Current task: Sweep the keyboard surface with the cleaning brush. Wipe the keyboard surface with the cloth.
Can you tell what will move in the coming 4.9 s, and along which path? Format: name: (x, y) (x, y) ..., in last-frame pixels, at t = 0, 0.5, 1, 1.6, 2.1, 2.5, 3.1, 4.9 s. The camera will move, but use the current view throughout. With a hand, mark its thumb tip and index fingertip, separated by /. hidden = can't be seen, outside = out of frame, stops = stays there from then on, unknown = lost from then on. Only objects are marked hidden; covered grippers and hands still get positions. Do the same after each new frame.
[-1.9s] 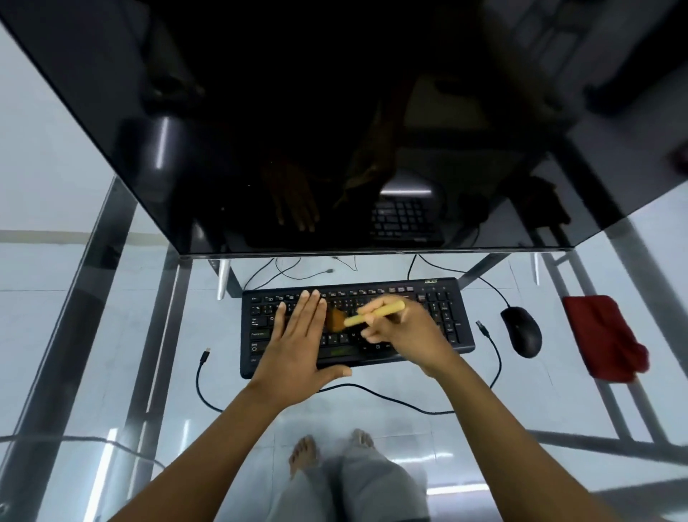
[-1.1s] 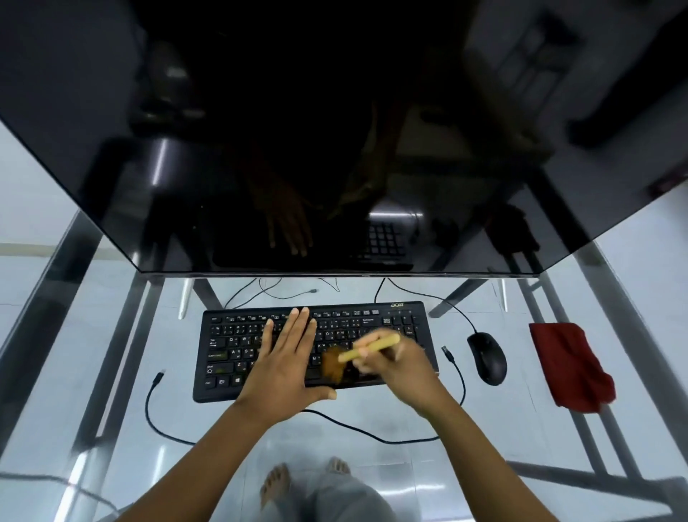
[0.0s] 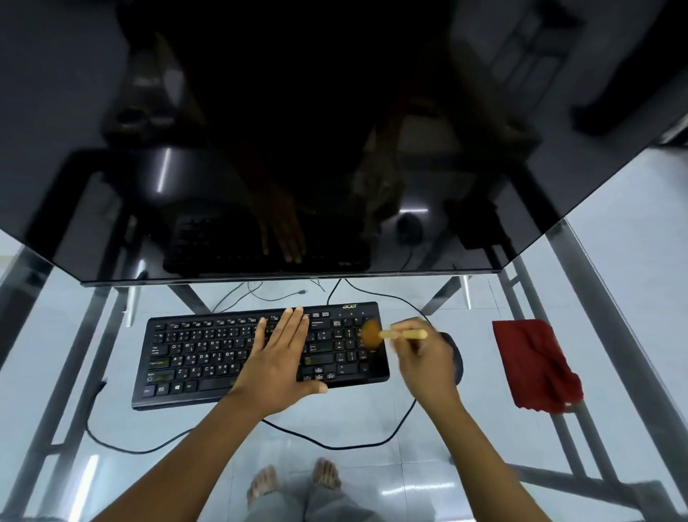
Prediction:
yellow-handled cleaning brush: (393, 335) (375, 368) (377, 322) (499, 362) (490, 374) stops
red cloth: (536, 365) (536, 365) (536, 365) (536, 365) (536, 349) (535, 338) (328, 330) (352, 315)
left hand: (330, 384)/(304, 311) (340, 385)/(315, 313) (346, 384)/(318, 314) (459, 363)/(449, 310) (481, 368)/(466, 317) (437, 360)/(426, 308) (307, 381)/(272, 306) (300, 381)/(263, 306)
right hand: (394, 333)/(387, 334) (381, 361)/(378, 362) (382, 322)/(377, 319) (500, 368)/(508, 370) (511, 361)/(519, 355) (530, 334)/(530, 324) (318, 366)/(311, 345) (317, 306)/(325, 313)

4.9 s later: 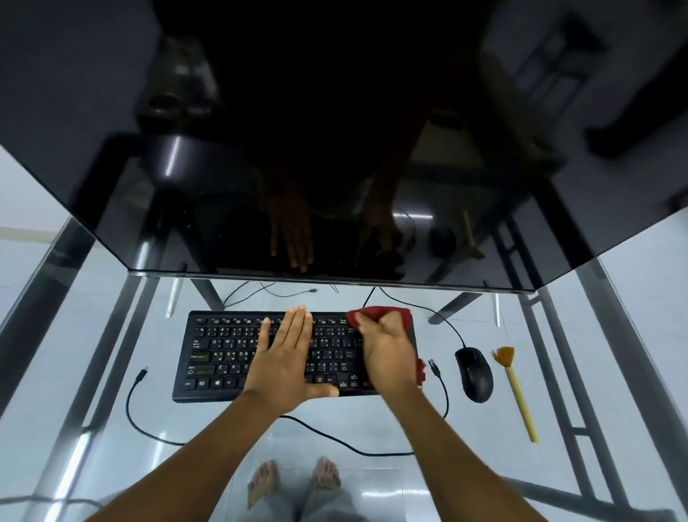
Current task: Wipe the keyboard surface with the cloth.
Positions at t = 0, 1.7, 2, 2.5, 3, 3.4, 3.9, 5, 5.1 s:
red cloth: (389, 325) hidden (363, 372) (365, 342) (382, 321) (367, 324) (322, 343) (341, 318) (331, 317)
left hand: (340, 387)/(305, 309) (341, 390)/(306, 316) (340, 392)/(305, 320) (335, 398)/(306, 315) (335, 396)/(305, 312) (272, 397)/(247, 307) (262, 399)/(245, 308) stops

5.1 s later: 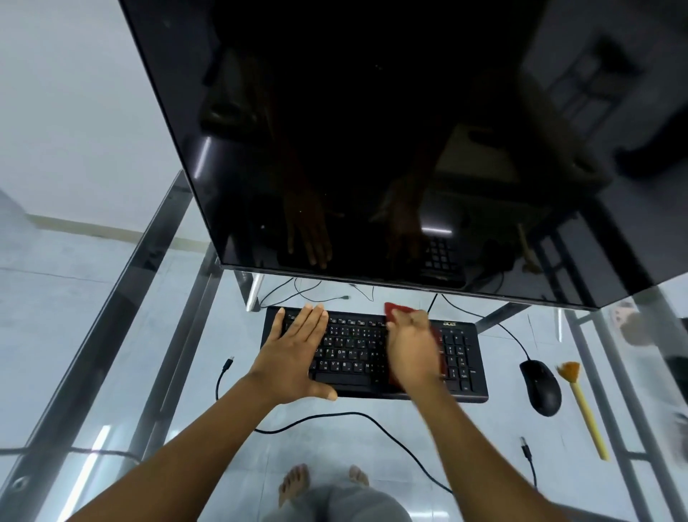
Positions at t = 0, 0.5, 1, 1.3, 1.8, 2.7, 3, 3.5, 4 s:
red cloth: (401, 321) (389, 326) (376, 332) (352, 327) (329, 337) (308, 314) (304, 337) (302, 367) (301, 365)
left hand: (341, 392)/(325, 307) (341, 395)/(321, 305) (343, 399)/(318, 301) (341, 394)/(320, 304) (294, 395)/(272, 303) (291, 391)/(266, 301) (286, 397)/(267, 302) (285, 402)/(269, 303) (282, 403)/(269, 303)

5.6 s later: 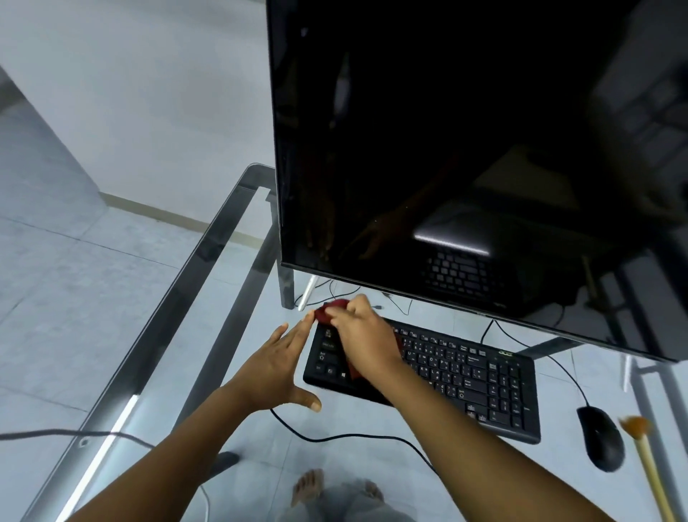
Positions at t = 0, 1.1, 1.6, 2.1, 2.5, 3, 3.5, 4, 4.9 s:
red cloth: (338, 314) (413, 340) (393, 361) (457, 357) (517, 376) (508, 358) (488, 365) (515, 390) (518, 387)
left hand: (330, 407)/(315, 311) (365, 351)/(348, 310) (348, 355)/(339, 320) (349, 350)/(340, 314) (424, 369)/(418, 327) (432, 380)/(424, 339) stops
right hand: (329, 321)/(332, 319) (387, 360)/(394, 328) (380, 364)/(396, 375) (457, 350)/(464, 373) (523, 354)/(520, 373) (503, 363)/(501, 352) (493, 371)/(492, 346) (497, 407)/(512, 410) (516, 399)/(509, 382)

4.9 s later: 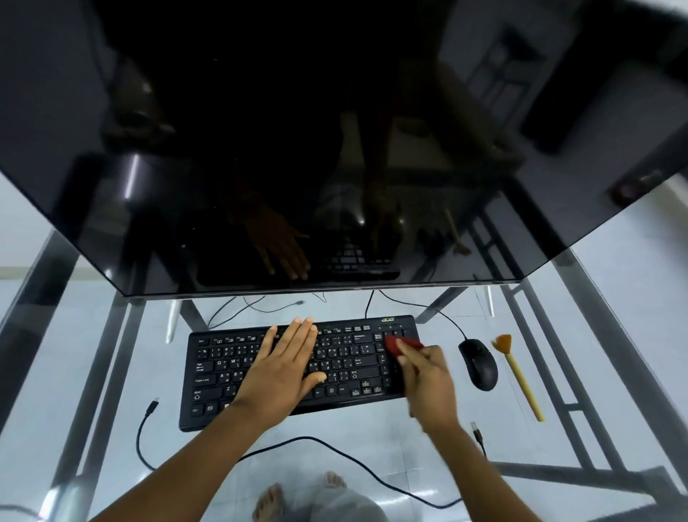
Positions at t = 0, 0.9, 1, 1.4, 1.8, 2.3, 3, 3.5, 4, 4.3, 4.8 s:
red cloth: (402, 346) (347, 348) (382, 338) (355, 361) (330, 379) (344, 350) (298, 352) (261, 338) (217, 353) (206, 353) (258, 390)
left hand: (322, 370)/(309, 330) (327, 378)/(310, 329) (323, 398)/(300, 320) (303, 406)/(278, 317) (273, 406)/(229, 334) (250, 417)/(198, 333) (238, 416)/(193, 333) (224, 422)/(185, 335) (225, 423)/(179, 335) (222, 425)/(176, 334) (223, 431)/(182, 336)
right hand: (402, 358)/(395, 343) (342, 353)/(333, 343) (362, 357)/(371, 349) (352, 379)/(345, 363) (329, 396)/(312, 379) (341, 341)/(332, 325) (289, 331)/(288, 311) (245, 336)/(241, 334) (206, 375)/(201, 350) (191, 372)/(203, 371) (225, 420)/(206, 413)

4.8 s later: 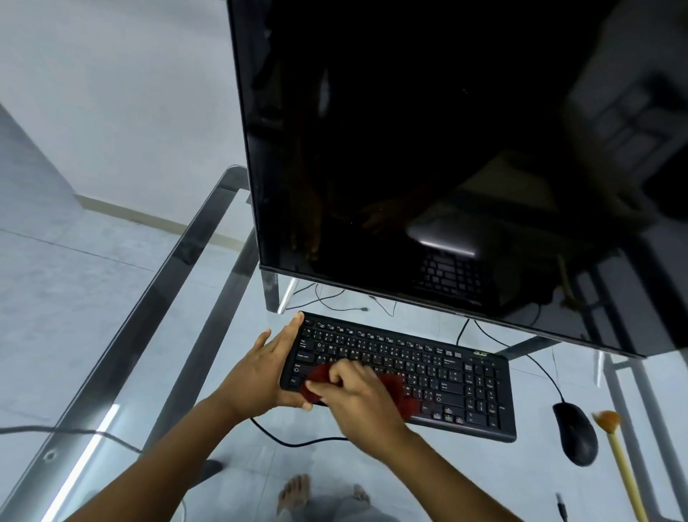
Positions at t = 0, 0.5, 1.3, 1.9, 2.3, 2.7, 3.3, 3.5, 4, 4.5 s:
red cloth: (355, 382) (349, 381) (330, 337) (398, 354) (416, 358) (419, 357) (486, 370) (469, 366) (464, 381) (468, 380)
left hand: (320, 408)/(300, 312) (321, 407)/(302, 314) (322, 407)/(302, 314) (320, 373)/(314, 317) (364, 366)/(357, 332) (377, 367)/(373, 333) (409, 385)/(401, 344) stops
right hand: (321, 399)/(307, 387) (308, 402)/(312, 395) (301, 351)/(316, 353) (375, 356)/(390, 358) (402, 348)/(413, 357) (410, 350)/(412, 340) (471, 354)/(488, 370) (454, 368)/(447, 350) (445, 379)/(447, 378) (459, 384)/(453, 364)

